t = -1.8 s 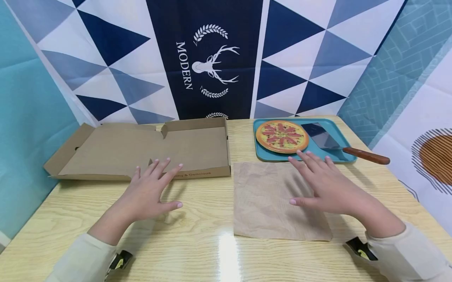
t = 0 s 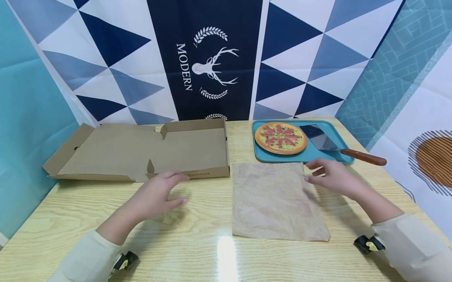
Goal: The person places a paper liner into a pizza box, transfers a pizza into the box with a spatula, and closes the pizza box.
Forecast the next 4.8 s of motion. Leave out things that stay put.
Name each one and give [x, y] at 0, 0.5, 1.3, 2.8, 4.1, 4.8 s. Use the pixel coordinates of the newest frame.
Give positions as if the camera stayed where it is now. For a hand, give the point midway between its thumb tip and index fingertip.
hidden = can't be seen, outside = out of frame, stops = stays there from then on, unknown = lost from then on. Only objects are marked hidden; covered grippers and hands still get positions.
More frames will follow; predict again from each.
brown paper liner: [275, 201] [275, 201] [273, 201] [279, 183] [275, 179] [260, 155]
left hand: [194, 189] [205, 192] [219, 191] [239, 160] [239, 159] [224, 146]
right hand: [312, 172] [313, 169] [308, 170] [326, 147] [324, 138] [308, 150]

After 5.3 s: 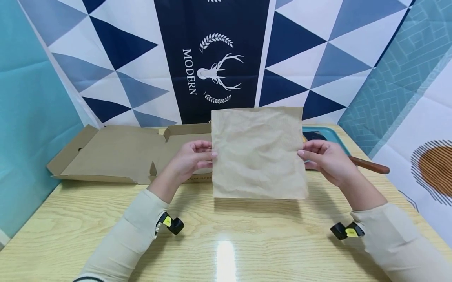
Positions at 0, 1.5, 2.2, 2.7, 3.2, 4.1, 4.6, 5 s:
brown paper liner: [258, 154] [226, 150] [209, 147] [200, 146] [193, 149] [198, 152] [196, 154] [193, 154]
left hand: [224, 151] [175, 161] [164, 164] [165, 165] [166, 169] stops
right hand: [305, 152] [267, 146] [247, 138] [233, 138] [224, 137] [236, 145] stops

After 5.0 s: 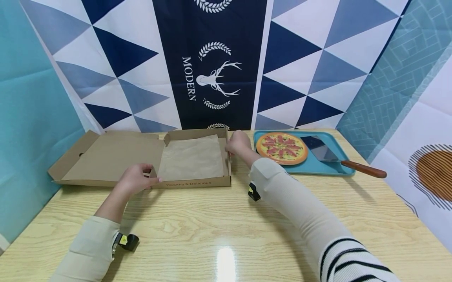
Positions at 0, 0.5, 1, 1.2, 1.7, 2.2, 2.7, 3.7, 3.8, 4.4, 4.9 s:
left hand: [165, 173] [165, 173] [179, 166] [186, 166] [195, 162] [198, 163] [201, 169] [206, 168] stops
right hand: [237, 149] [237, 150] [237, 150] [237, 151] [236, 156] [236, 158] [236, 159] [237, 158] [236, 158] [236, 159] [242, 158]

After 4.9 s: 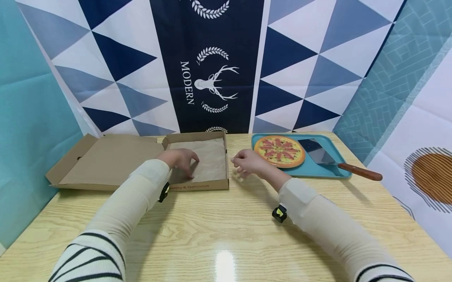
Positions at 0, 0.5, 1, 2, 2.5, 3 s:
left hand: [204, 169] [203, 161] [209, 158] [235, 168] [244, 174] [254, 177]
right hand: [239, 161] [247, 162] [255, 159] [278, 161] [291, 163] [302, 166]

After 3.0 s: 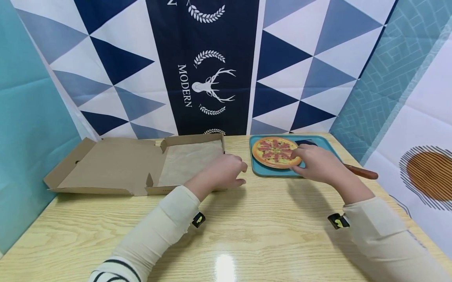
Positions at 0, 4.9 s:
left hand: [252, 177] [261, 163]

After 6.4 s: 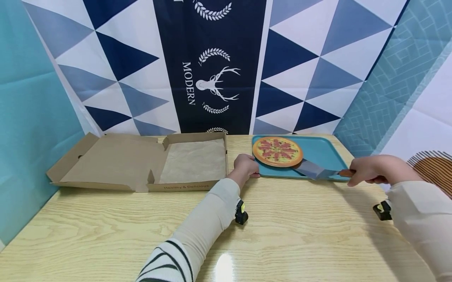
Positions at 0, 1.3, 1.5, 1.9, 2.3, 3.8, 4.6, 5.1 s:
metal spatula with wooden handle: [333, 172] [315, 165] [311, 164] [308, 162] [305, 160] [307, 166] [313, 163] [315, 163]
right hand: [359, 184] [339, 176] [334, 176] [328, 173] [323, 172] [326, 174] [335, 171] [337, 172]

